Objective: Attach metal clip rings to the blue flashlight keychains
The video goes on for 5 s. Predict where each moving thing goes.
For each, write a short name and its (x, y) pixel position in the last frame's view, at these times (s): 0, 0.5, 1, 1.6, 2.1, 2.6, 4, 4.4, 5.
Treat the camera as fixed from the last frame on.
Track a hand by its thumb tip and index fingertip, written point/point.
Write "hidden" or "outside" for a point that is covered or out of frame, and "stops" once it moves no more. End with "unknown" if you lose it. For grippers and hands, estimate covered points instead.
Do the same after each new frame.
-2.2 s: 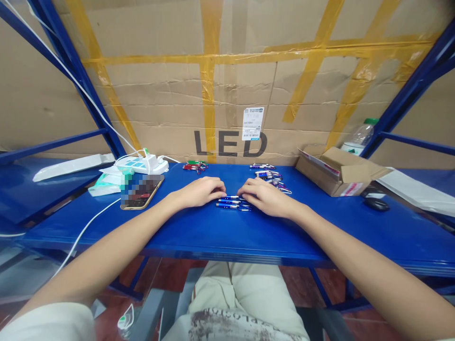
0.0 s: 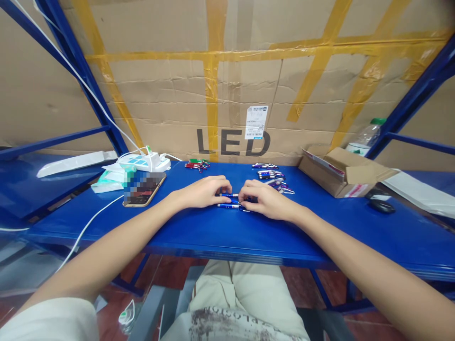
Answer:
blue flashlight keychain: (230, 195) (229, 196) (229, 196) (228, 197) (237, 188) (246, 179) (244, 187) (243, 192) (240, 205)
left hand: (232, 201)/(229, 195) (234, 210)/(233, 195) (234, 205)/(229, 197) (233, 205)/(229, 196) (234, 195)/(230, 192) (214, 151)/(224, 167) (200, 146)/(227, 159) (201, 146)/(227, 159) (216, 157)/(225, 165)
right hand: (242, 203)/(242, 206) (244, 194)/(243, 198) (238, 205)/(238, 198) (237, 204)/(235, 203) (237, 199)/(240, 201) (243, 183)/(239, 184) (241, 191)/(236, 188) (240, 196)/(236, 195) (238, 208)/(236, 207)

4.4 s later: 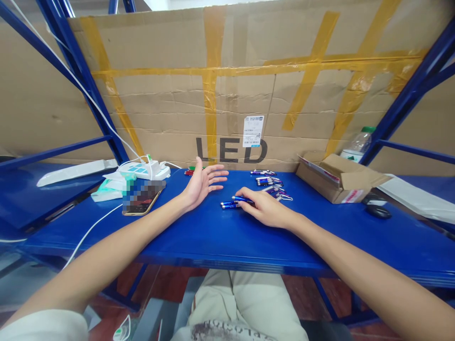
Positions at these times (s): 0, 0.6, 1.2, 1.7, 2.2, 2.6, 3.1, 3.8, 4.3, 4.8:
blue flashlight keychain: (242, 199) (239, 212) (238, 217) stops
blue flashlight keychain: (232, 207) (232, 207) (233, 210) (237, 206) (239, 197) (242, 197) (240, 192) (239, 195) stops
left hand: (200, 155)/(226, 167) (215, 165)/(224, 172) (216, 164)/(224, 173) (215, 164)/(224, 173) (214, 163)/(224, 172) (214, 162)/(224, 172) (214, 163)/(224, 172) (214, 162)/(225, 172) stops
right hand: (239, 203)/(236, 202) (238, 215)/(236, 214) (236, 209)/(234, 209) (238, 207)/(237, 207) (239, 198)/(233, 198) (239, 200)/(238, 200) (240, 196)/(232, 194) (239, 200)/(232, 197) stops

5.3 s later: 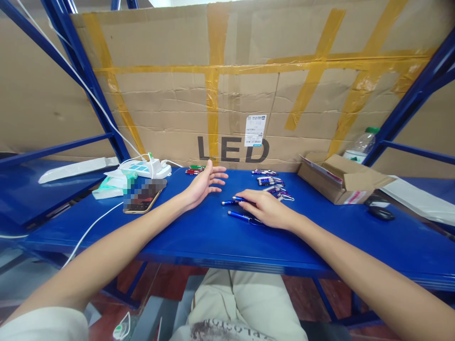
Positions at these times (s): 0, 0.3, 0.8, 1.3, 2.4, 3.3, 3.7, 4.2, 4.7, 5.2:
blue flashlight keychain: (240, 199) (240, 205) (238, 209) (243, 213) stops
blue flashlight keychain: (230, 203) (230, 203) (228, 201) (235, 204) (243, 188) (245, 189) (244, 189) (244, 190) (243, 200) (238, 202)
left hand: (213, 158)/(227, 170) (213, 158)/(227, 170) (213, 158)/(227, 170) (213, 158)/(227, 170) (213, 157)/(227, 169) (212, 156)/(228, 169) (212, 156)/(228, 169) (212, 156)/(228, 169) (230, 177)/(231, 184) (238, 215)/(239, 201)
right hand: (239, 203)/(231, 201) (238, 210)/(232, 207) (239, 205)/(230, 207) (243, 201)/(239, 203) (247, 188)/(240, 187) (244, 191)/(243, 194) (244, 193)/(242, 196) (243, 193)/(241, 196) (241, 203)/(240, 204) (245, 205)/(240, 203)

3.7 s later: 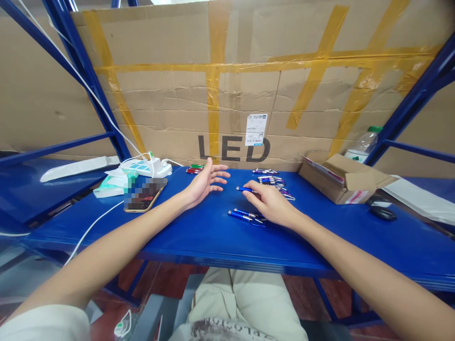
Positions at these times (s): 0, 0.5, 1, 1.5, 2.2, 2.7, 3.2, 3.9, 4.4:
blue flashlight keychain: (239, 215) (239, 215) (239, 215) (243, 216) (242, 216) (239, 210) (238, 208) (233, 205) (232, 204)
blue flashlight keychain: (245, 213) (245, 213) (245, 213) (245, 213) (240, 211) (238, 206) (239, 205) (234, 204) (232, 202)
blue flashlight keychain: (245, 189) (245, 190) (243, 199) (238, 202) (239, 204) (237, 203) (237, 201) (233, 201) (232, 201)
left hand: (213, 155)/(229, 168) (212, 155)/(229, 168) (231, 176)/(231, 183) (239, 214)/(240, 201) (239, 215)/(240, 205) (236, 210)/(234, 203) (237, 211)/(238, 201) stops
right hand: (245, 192)/(243, 195) (244, 192)/(241, 195) (241, 202)/(241, 203) (246, 204)/(241, 202) (246, 209)/(244, 205) (244, 199)/(246, 203) (250, 203)/(247, 206) (247, 199)/(249, 202) (245, 200)/(246, 203)

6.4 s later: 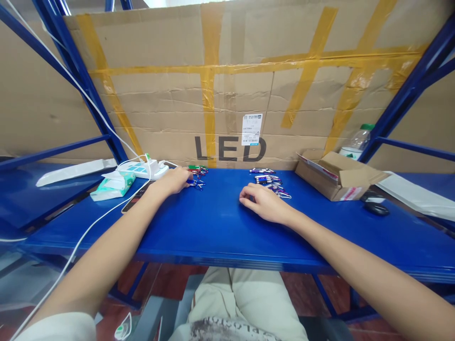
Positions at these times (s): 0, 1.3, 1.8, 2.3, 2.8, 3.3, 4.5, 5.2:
right hand: (241, 198)/(242, 202) (241, 199)/(242, 203) (241, 200)/(242, 203) (242, 198)/(243, 201) (244, 197)/(243, 198) (240, 207)/(238, 204) (282, 189)/(274, 184) (284, 186)/(277, 182)

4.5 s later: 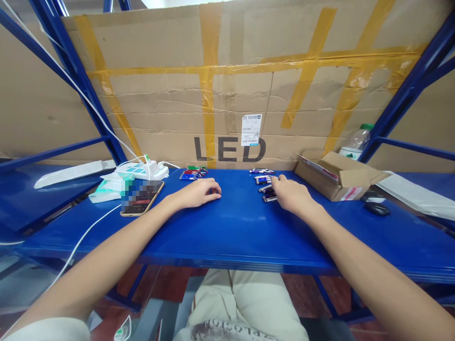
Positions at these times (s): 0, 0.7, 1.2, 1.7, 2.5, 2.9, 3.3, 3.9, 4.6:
silver flashlight keychain: hidden hidden hidden (253, 179) (240, 186) (241, 186) (238, 188) (240, 193) (224, 196)
silver flashlight keychain: hidden hidden hidden hidden hidden (260, 190) (244, 196) (241, 196) (230, 199)
silver flashlight keychain: hidden hidden hidden hidden (270, 200) (270, 200) (270, 200) (260, 201) (240, 204)
left hand: (221, 195)/(220, 196) (220, 195)/(219, 195) (220, 195)/(219, 195) (221, 194)/(219, 195) (230, 199)/(237, 187) (236, 200)/(241, 188) (235, 199)/(237, 193) (238, 204)/(239, 202) (227, 200)/(227, 197)
right hand: (282, 189)/(274, 185) (284, 187)/(277, 182) (265, 177)/(264, 179) (257, 177)/(252, 176) (268, 187)/(254, 189) (270, 189)/(258, 193) (269, 193)/(263, 193) (261, 201)/(262, 202) (251, 202)/(249, 202)

